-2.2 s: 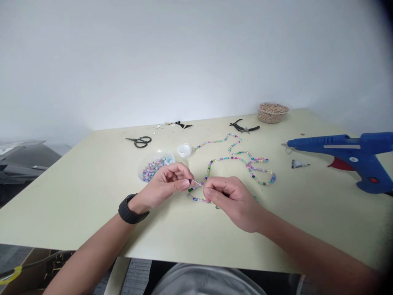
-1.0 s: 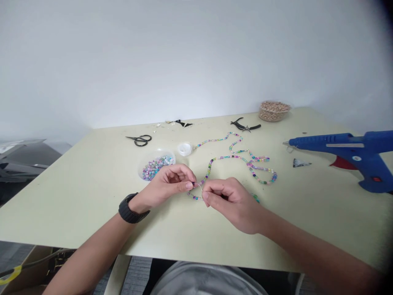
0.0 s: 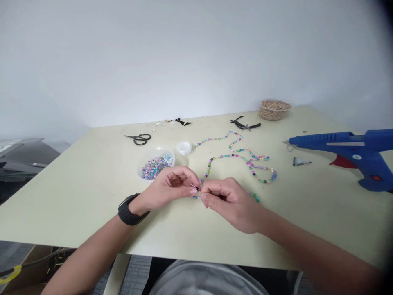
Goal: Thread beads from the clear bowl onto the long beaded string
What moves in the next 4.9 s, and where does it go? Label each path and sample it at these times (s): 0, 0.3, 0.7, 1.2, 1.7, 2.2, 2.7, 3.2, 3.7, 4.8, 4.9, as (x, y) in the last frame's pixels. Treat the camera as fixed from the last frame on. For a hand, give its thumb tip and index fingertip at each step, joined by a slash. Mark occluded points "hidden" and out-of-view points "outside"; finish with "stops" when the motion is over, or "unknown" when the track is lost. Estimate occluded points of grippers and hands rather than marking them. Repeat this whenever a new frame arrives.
small lavender bead: hidden hidden hidden hidden hidden hidden hidden hidden (185, 173) (194, 184) (193, 185)
left hand: (197, 192)/(197, 187) (196, 191)/(194, 191) (197, 193)/(194, 193) (165, 151)/(168, 156) (163, 161)/(168, 161) (165, 162)/(168, 162) (166, 161)/(168, 160) (168, 159)/(170, 162) (185, 176)/(183, 173) (191, 189)/(192, 185) (191, 189)/(192, 185)
right hand: (201, 195)/(214, 209) (200, 193)/(203, 207) (197, 194)/(196, 206) (203, 188)/(206, 203) (202, 187)/(205, 202) (202, 188)/(205, 203) (202, 189)/(205, 203) (201, 189)/(205, 203) (204, 187)/(209, 202) (202, 190)/(207, 203) (202, 190)/(208, 203)

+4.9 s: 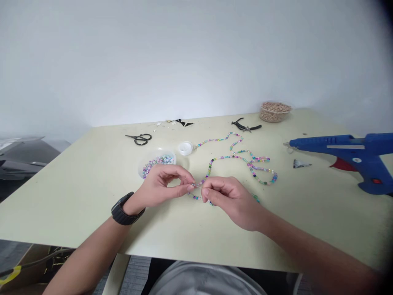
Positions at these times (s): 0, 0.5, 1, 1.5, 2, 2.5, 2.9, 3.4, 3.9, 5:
right hand: (203, 191)/(208, 204) (203, 190)/(209, 203) (202, 191)/(209, 204) (201, 193)/(208, 207) (200, 196)/(208, 209) (200, 196)/(208, 211) (201, 196)/(208, 210) (203, 194)/(210, 208) (202, 194)/(209, 208) (198, 195)/(195, 208)

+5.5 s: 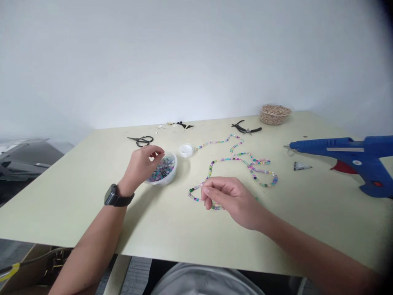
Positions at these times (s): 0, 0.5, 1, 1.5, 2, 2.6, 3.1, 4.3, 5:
small pale pink bead: hidden hidden hidden (183, 170) (190, 181) (193, 183) stops
left hand: (162, 154)/(164, 155) (160, 162)/(166, 164) (163, 162)/(166, 166) (181, 172)/(181, 169) (191, 185)/(190, 180) (193, 188)/(193, 182) stops

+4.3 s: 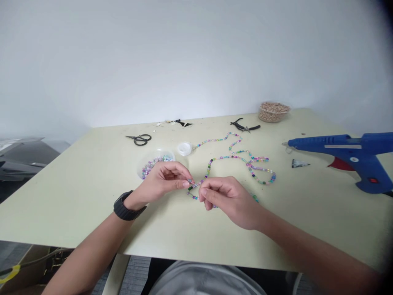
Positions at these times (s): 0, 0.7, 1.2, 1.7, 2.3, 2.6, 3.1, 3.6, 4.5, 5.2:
small pale pink bead: (190, 182) (192, 184) (194, 186) (195, 188) hidden hidden hidden hidden hidden hidden
left hand: (191, 185)/(190, 180) (193, 187)/(192, 182) (193, 190)/(193, 184) (194, 193)/(196, 188) (193, 188)/(192, 192) (192, 187)/(188, 191) (161, 150)/(165, 155) (159, 163)/(164, 165) (160, 163)/(163, 166) (163, 166)/(168, 168)
right hand: (202, 190)/(204, 204) (201, 192)/(204, 206) (201, 193)/(203, 207) (200, 195)/(201, 207) (199, 197)/(199, 210) (196, 194)/(187, 199) (198, 192)/(201, 209) (200, 189)/(203, 205) stops

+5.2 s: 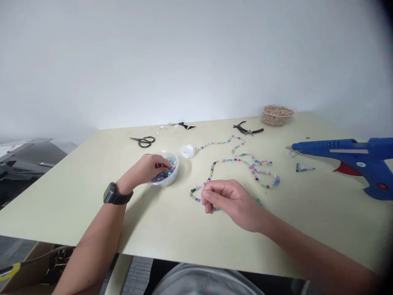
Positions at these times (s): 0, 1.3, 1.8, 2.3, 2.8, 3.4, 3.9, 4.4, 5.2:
left hand: (166, 168)/(171, 170) (191, 186)/(191, 180) (192, 187)/(192, 182) (194, 190)/(194, 185) (193, 190)/(192, 184) (194, 190)/(192, 185) (194, 190)/(192, 185) (197, 193)/(196, 187) (197, 193)/(195, 196)
right hand: (204, 192)/(207, 208) (203, 193)/(207, 208) (202, 194)/(205, 208) (203, 194)/(206, 208) (203, 193)/(206, 208) (202, 193)/(206, 208) (202, 194)/(206, 208) (203, 194)/(205, 208) (200, 196)/(193, 205)

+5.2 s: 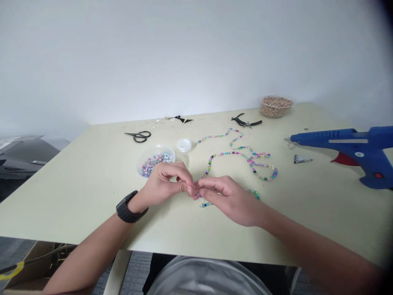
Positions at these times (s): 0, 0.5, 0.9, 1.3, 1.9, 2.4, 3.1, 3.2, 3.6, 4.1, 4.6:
olive yellow bead: hidden hidden hidden hidden (187, 180) (189, 185) stops
left hand: (194, 188)/(192, 191) (165, 150)/(170, 152) (162, 167)/(164, 167) (166, 163)/(167, 163) (188, 184)/(188, 181) (189, 188)/(191, 184) stops
right hand: (198, 191)/(191, 200) (199, 188)/(198, 202) (199, 188)/(200, 204) (198, 188)/(200, 204) (198, 190)/(203, 206) (197, 193)/(203, 208) stops

